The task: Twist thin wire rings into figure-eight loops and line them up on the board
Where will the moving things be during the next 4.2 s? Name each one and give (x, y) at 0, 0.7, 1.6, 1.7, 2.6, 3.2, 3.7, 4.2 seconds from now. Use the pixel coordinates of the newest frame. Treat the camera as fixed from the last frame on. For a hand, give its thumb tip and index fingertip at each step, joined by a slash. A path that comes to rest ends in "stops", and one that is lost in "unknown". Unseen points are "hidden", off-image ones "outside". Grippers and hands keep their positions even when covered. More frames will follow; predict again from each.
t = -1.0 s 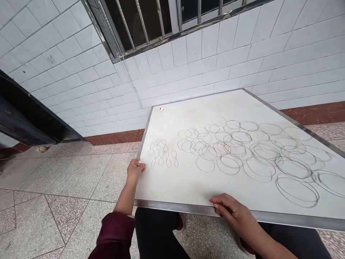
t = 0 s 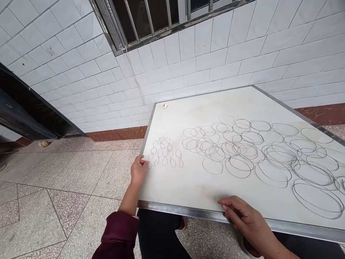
thin wire figure-eight loop: (149, 163) (149, 164) (176, 210) (177, 213) (200, 241) (205, 241) (205, 239) (202, 234)
left hand: (146, 163)/(145, 157) (146, 166)/(143, 159) (172, 207)/(166, 188) (174, 211)/(168, 191) (190, 232)/(185, 210) (202, 234)/(192, 209) (203, 235)/(192, 208) (200, 231)/(192, 208)
right hand: (224, 207)/(219, 205) (223, 206)/(218, 204) (180, 204)/(174, 193) (181, 207)/(177, 197) (198, 228)/(193, 220) (202, 224)/(192, 218) (201, 222)/(194, 216) (201, 225)/(193, 215)

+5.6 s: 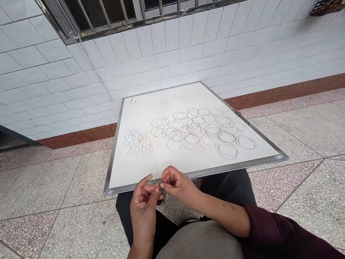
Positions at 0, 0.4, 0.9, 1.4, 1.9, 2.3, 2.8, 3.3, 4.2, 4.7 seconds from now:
thin wire figure-eight loop: (160, 187) (159, 185) (160, 181) (159, 183) (158, 185) (158, 185) (161, 189) (161, 194) (166, 191) (163, 188)
left hand: (159, 187)/(151, 177) (160, 186)/(151, 174) (160, 190)/(155, 177) (158, 188)/(150, 174) (155, 187)/(152, 173) (157, 186)/(152, 173) (160, 186)/(154, 173) (162, 187)/(158, 175) (166, 186)/(160, 175) (163, 186)/(157, 174)
right hand: (160, 186)/(163, 182) (163, 187)/(163, 182) (164, 188)/(162, 183) (160, 188)/(158, 181) (158, 188)/(158, 188) (158, 189)/(158, 188) (162, 186)/(160, 187) (163, 184)/(156, 183) (168, 173)/(162, 184) (165, 171)/(161, 182)

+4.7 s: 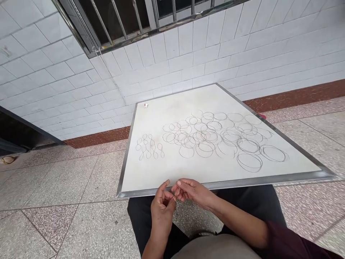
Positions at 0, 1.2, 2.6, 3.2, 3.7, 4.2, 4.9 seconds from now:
thin wire figure-eight loop: (175, 198) (168, 189) (134, 156) stops
left hand: (175, 196)/(169, 182) (167, 186)/(157, 178) (133, 161)/(131, 155) (128, 175)/(125, 170) (143, 186)/(143, 180) (132, 171)/(123, 166) (133, 164)/(126, 158)
right hand: (178, 180)/(173, 191) (170, 191)/(169, 201) (175, 186)/(174, 191) (175, 186)/(173, 190) (178, 193)/(175, 197) stops

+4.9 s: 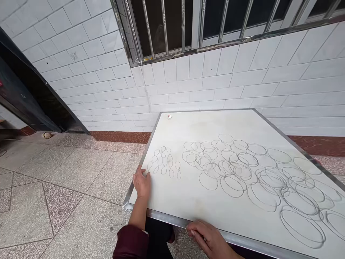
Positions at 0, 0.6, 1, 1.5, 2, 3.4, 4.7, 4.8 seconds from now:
thin wire figure-eight loop: (150, 166) (150, 166) (150, 166) (150, 166) (150, 166) (174, 191) (182, 204) (182, 203)
left hand: (147, 173)/(142, 165) (147, 174)/(143, 166) (147, 173)/(142, 166) (139, 179)/(139, 172) (144, 191)/(148, 183) (172, 196)/(163, 180) (181, 206)/(174, 190) (182, 206)/(174, 191)
right hand: (193, 231)/(188, 235) (192, 229)/(189, 233) (192, 228)/(189, 233) (193, 230)/(190, 235) (194, 231)/(189, 233) (175, 191)/(171, 183) (183, 204)/(181, 202) (184, 204)/(182, 202)

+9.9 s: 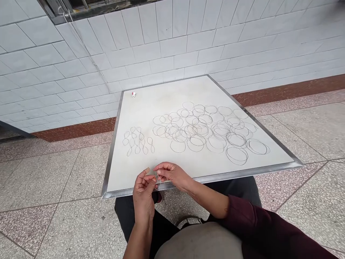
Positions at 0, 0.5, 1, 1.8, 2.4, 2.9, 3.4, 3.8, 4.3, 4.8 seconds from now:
thin wire figure-eight loop: (158, 177) (158, 178) (157, 176) (158, 178) (157, 179) (158, 179) (159, 180) (160, 181) (162, 186) (157, 180)
left hand: (155, 176)/(148, 170) (157, 178)/(151, 171) (156, 177)/(152, 171) (159, 179)/(155, 172) (158, 180)/(153, 172) (157, 179)/(152, 172) (159, 181)/(152, 172) (161, 182)/(155, 172) (162, 183)/(158, 171) (157, 180)/(152, 171)
right hand: (157, 172)/(155, 170) (157, 173)/(156, 173) (159, 176)/(155, 171) (160, 179)/(159, 175) (158, 179)/(157, 178) (159, 181)/(157, 178) (159, 181)/(159, 179) (159, 182)/(163, 176) (160, 184)/(165, 179) (160, 184)/(161, 183)

